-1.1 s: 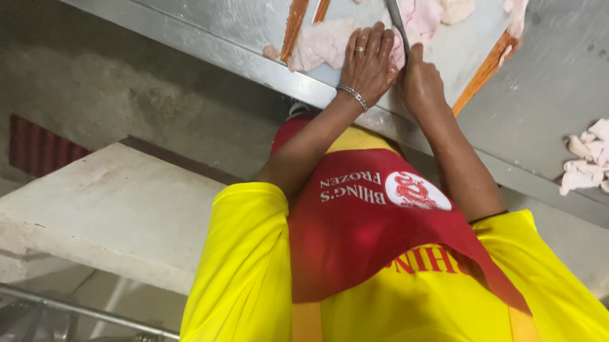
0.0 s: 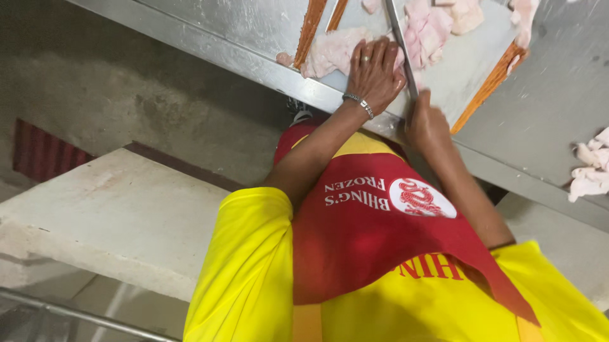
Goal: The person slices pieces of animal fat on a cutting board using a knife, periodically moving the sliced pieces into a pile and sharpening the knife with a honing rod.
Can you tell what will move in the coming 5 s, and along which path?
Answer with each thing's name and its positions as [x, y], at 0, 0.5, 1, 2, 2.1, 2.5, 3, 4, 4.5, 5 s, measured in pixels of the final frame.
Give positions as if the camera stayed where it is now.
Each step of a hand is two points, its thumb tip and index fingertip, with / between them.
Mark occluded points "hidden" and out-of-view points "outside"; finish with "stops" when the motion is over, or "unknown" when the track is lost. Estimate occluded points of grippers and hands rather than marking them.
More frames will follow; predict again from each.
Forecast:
long steel knife: [402, 49] [450, 43] [418, 51] [399, 61] [413, 49] [340, 50] [414, 70] [405, 86] hidden hidden
pale pink slab of fat: [335, 51] [322, 39] [323, 37] [327, 44] [331, 43] [329, 52] [353, 37] [352, 47] [352, 52] hidden
small pink chunk of fat: hidden [392, 42] [390, 36] [403, 40] [398, 39] [403, 35] [403, 35] [403, 35] hidden hidden
bunch of sliced fat strips: [436, 25] [474, 24] [446, 31] [446, 31] [446, 31] [446, 31] [446, 31] [446, 31] outside outside
left hand: [397, 74]/[391, 46] [386, 60]/[391, 26] [372, 68]/[361, 42] [318, 60]/[297, 34] [318, 60]/[301, 37] [316, 63]/[310, 52] [337, 57]/[330, 43] [352, 69]/[343, 49] [300, 91]/[294, 78] [234, 74]/[225, 62]
right hand: [411, 111]/[427, 92] [444, 76]/[453, 70] [419, 89]/[431, 74] [417, 109]/[427, 106] [423, 93]/[431, 92] [365, 93]/[371, 79] [427, 129]/[439, 125] [442, 133]/[452, 133] [505, 31]/[510, 34] outside

